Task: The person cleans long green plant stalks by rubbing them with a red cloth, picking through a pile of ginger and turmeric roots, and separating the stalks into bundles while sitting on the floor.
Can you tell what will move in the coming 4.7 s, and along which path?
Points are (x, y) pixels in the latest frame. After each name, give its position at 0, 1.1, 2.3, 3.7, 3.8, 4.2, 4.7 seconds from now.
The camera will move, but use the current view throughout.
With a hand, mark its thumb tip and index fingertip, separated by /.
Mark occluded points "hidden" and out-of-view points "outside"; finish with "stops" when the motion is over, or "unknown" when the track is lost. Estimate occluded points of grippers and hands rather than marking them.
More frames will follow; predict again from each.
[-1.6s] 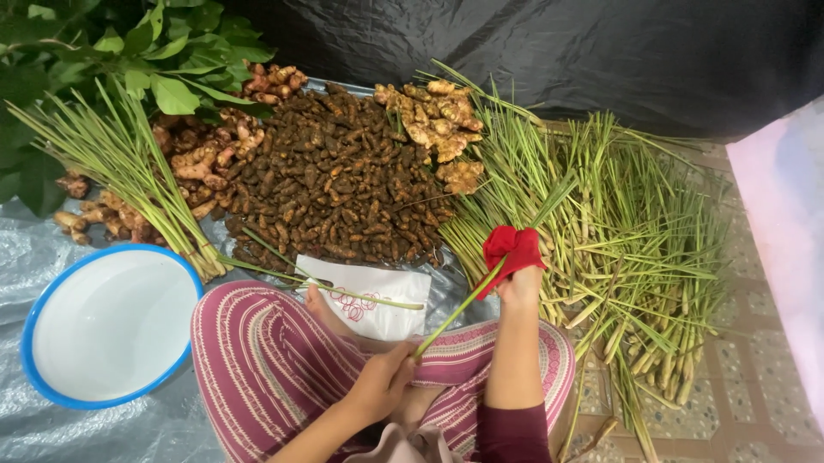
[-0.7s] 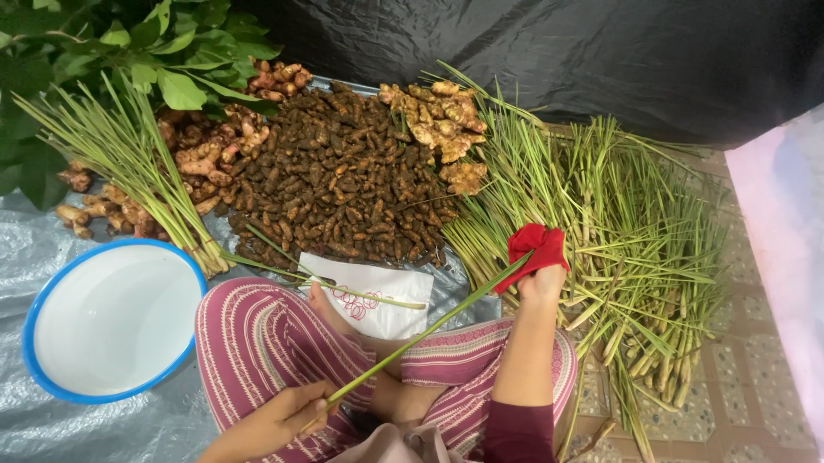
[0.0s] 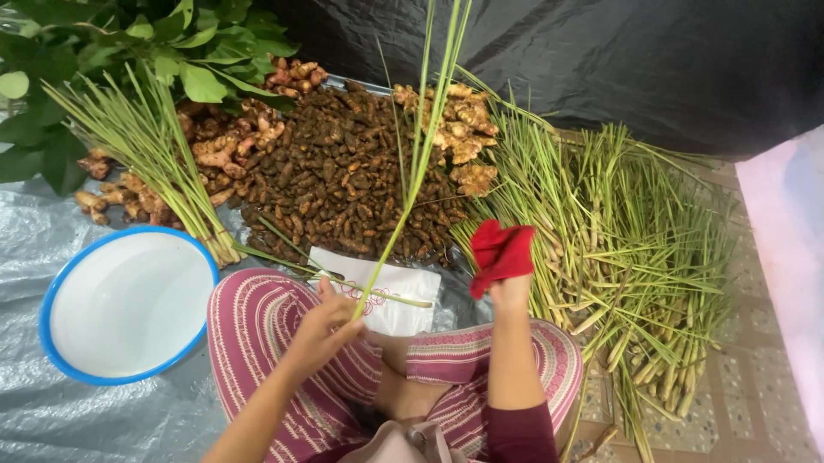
red cloth: (501, 253) (484, 259) (545, 253) (456, 262) (454, 264) (481, 256) (520, 259)
long lemongrass stalk: (411, 203) (489, 235) (462, 318) (462, 180) (469, 181) (489, 240) (500, 281)
left hand: (366, 329)/(363, 333) (442, 326)/(443, 337) (379, 396)/(375, 413) (427, 295)/(425, 292) (437, 290)/(430, 286) (441, 325)/(436, 324) (395, 363)/(405, 368)
right hand: (559, 230)/(554, 240) (487, 247)/(486, 248) (548, 264)/(554, 259) (507, 246)/(493, 248) (499, 249)/(488, 250) (494, 245)/(481, 248) (525, 243)/(530, 255)

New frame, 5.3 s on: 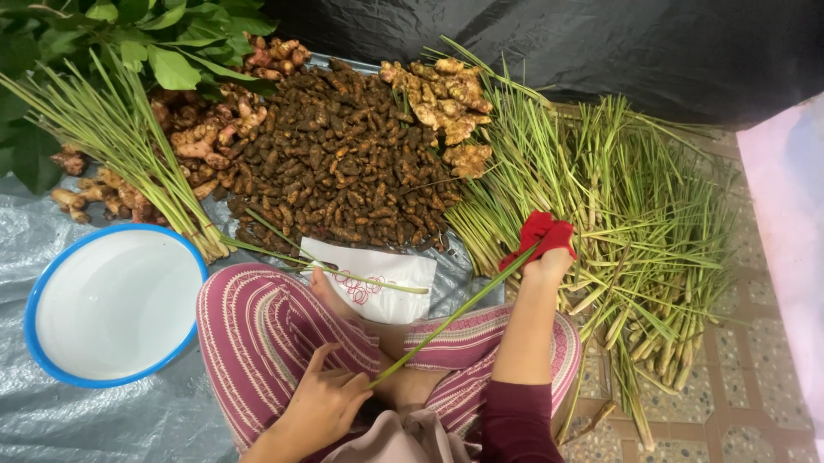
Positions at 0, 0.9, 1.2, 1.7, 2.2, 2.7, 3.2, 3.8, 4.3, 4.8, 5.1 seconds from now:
red cloth: (543, 239) (495, 238) (464, 243) (444, 265) (430, 272) (417, 304) (421, 302) (510, 291) (521, 291) (524, 289) (580, 287)
long lemongrass stalk: (461, 311) (451, 154) (483, 191) (430, 208) (399, 201) (351, 178) (350, 171) (319, 154) (321, 256) stops
left hand: (369, 389)/(356, 398) (410, 293)/(415, 296) (441, 301)/(440, 309) (420, 237)/(432, 234) (401, 219)/(410, 225) (357, 192)/(364, 196) (355, 185)/(363, 190) (321, 162)/(331, 158) (348, 261)/(357, 257) (344, 264)/(346, 261) (349, 266)/(335, 265)
right hand: (558, 220)/(557, 224) (554, 213)/(538, 213) (500, 219)/(491, 218) (427, 262)/(432, 243) (407, 290)/(413, 259) (419, 281)/(415, 289) (411, 308)/(412, 299) (450, 281)/(447, 301) (491, 263)/(480, 278) (551, 266)/(534, 282) (611, 271)/(590, 288)

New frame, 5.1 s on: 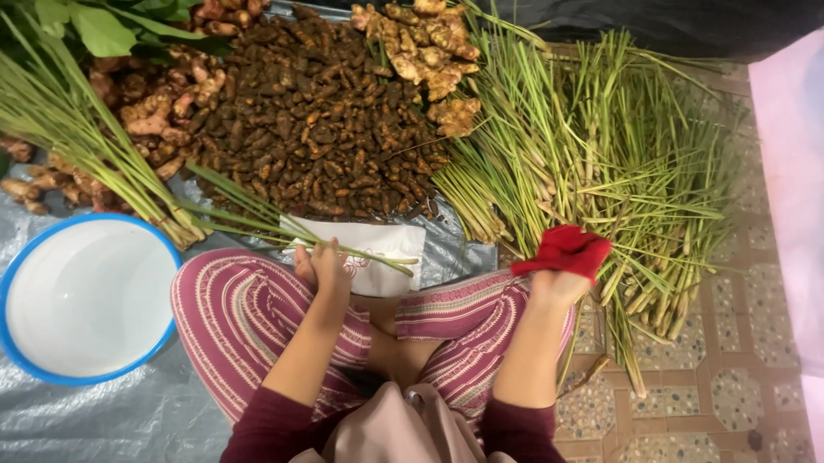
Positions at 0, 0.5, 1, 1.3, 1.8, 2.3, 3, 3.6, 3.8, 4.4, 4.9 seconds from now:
red cloth: (569, 253) (578, 177) (545, 163) (541, 160) (531, 170) (532, 173) (504, 249) (501, 266) (530, 238) (455, 248) (488, 229)
lemongrass stalk with pale base: hidden hidden hidden hidden hidden hidden (434, 153) (389, 238) (384, 252) (419, 263) (419, 281)
left hand: (330, 240)/(316, 239) (393, 265)/(374, 236) (391, 282)/(374, 255) (389, 282)/(375, 254) (389, 279)/(374, 256) (387, 287)/(375, 263) (388, 250)/(392, 228) (383, 243)/(393, 244) (406, 249)/(396, 252) (435, 257)/(433, 261) (447, 273)/(436, 280)
right hand: (602, 235)/(580, 255) (583, 160)/(588, 158) (546, 164)/(548, 172) (540, 159)/(547, 167) (538, 166)/(547, 172) (545, 162)/(547, 172) (499, 234)/(500, 225) (507, 252)/(490, 264) (570, 223)/(533, 214) (498, 226)/(474, 226) (505, 212)/(488, 220)

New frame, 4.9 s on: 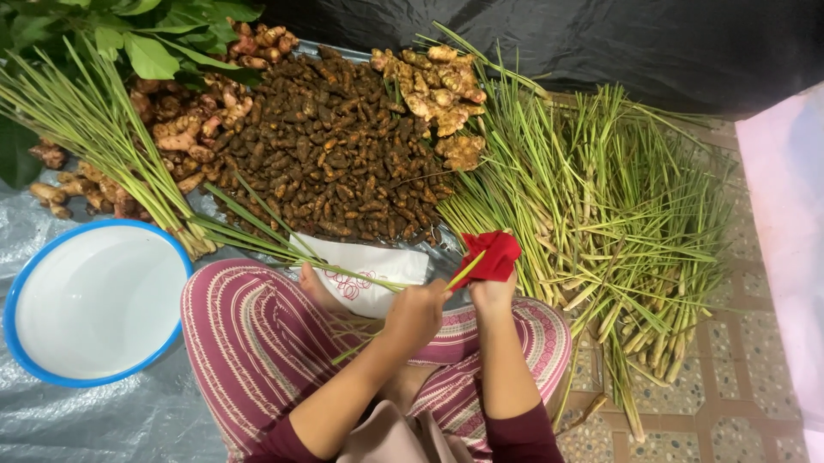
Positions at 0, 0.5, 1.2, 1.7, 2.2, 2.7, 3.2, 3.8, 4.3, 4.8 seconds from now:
red cloth: (491, 256) (496, 256) (441, 269) (468, 264) (535, 259) (458, 266) (480, 263) (531, 259) (492, 257) (484, 264)
lemongrass stalk with pale base: (422, 302) (423, 310) (409, 279) (418, 298) (409, 320) (415, 291) (425, 304) (413, 312) (393, 288) (400, 291)
left hand: (450, 294)/(439, 300) (451, 299)/(442, 309) (422, 270)/(427, 276) (433, 300)/(431, 305) (421, 319)/(420, 327) (429, 282)/(431, 290) (441, 301)/(442, 304) (427, 312)/(422, 318) (404, 283)/(410, 288) (416, 284)/(421, 290)
right hand: (507, 241)/(491, 248) (520, 235)/(497, 244) (486, 253)/(471, 266) (491, 252)/(481, 263) (569, 232)/(536, 247) (447, 257)/(457, 251) (491, 263)/(478, 254) (532, 239)/(521, 249) (492, 253)/(493, 245) (471, 232)/(470, 236)

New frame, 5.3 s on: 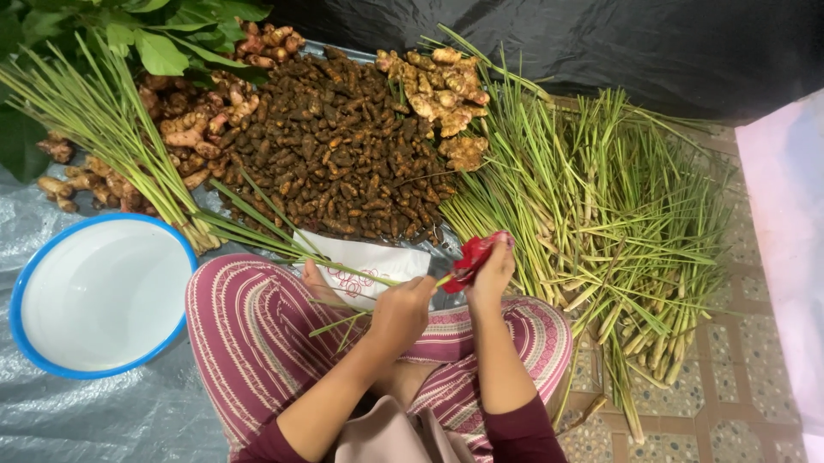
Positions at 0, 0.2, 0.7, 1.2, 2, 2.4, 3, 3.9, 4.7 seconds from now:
red cloth: (475, 258) (510, 253) (453, 282) (457, 268) (475, 249) (479, 261) (452, 262) (480, 252) (540, 248)
lemongrass stalk with pale base: (412, 296) (406, 290) (402, 210) (490, 210) (511, 219) (507, 222) (491, 207) (494, 246) (489, 269)
left hand: (432, 290)/(430, 294) (412, 292)/(423, 291) (410, 236)/(418, 237) (423, 265)/(438, 265) (448, 290)/(435, 296) (441, 289)/(443, 262) (435, 277)/(444, 273) (426, 306)/(422, 317) (411, 314)/(412, 318)
right hand: (502, 236)/(482, 249) (545, 240)/(534, 245) (443, 258)/(426, 272) (464, 249)/(454, 244) (497, 236)/(489, 237) (494, 243)/(481, 235) (460, 248)/(452, 246) (504, 241)/(494, 237) (569, 245)/(558, 240)

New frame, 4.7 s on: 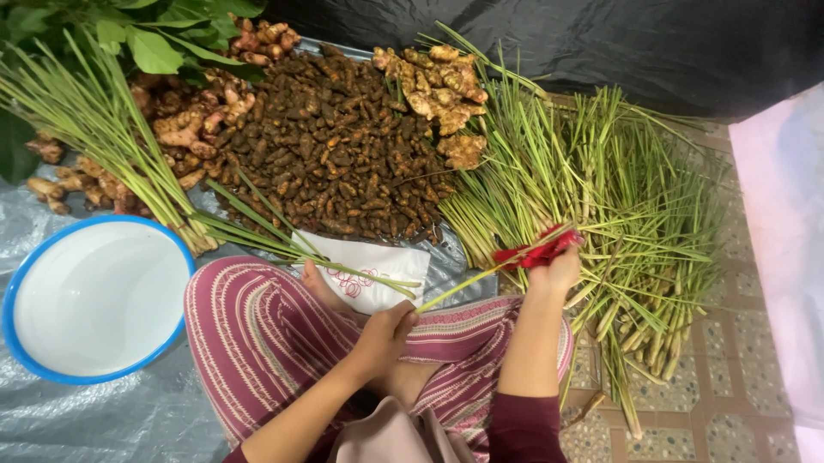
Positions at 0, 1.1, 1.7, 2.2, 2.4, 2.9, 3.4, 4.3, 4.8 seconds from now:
red cloth: (542, 248) (469, 253) (499, 249) (526, 245) (555, 245) (468, 252) (470, 253) (546, 246) (450, 258)
lemongrass stalk with pale base: (492, 270) (487, 240) (482, 273) (483, 287) (473, 285) (463, 234) (468, 255) (455, 270) (479, 213)
left hand: (415, 316)/(415, 321) (432, 295)/(438, 301) (416, 327)/(418, 328) (416, 338)/(417, 336) (402, 336)/(407, 334) (418, 305)/(418, 315) (418, 323)/(415, 322) (403, 330)/(393, 339) (438, 278)/(437, 278)
right hand: (570, 246)/(559, 241) (487, 251)/(478, 246) (527, 241)/(514, 235) (555, 243)/(546, 233) (579, 244)/(577, 234) (486, 240)/(470, 240) (486, 243)/(478, 242) (573, 247)/(566, 231) (467, 250)/(454, 252)

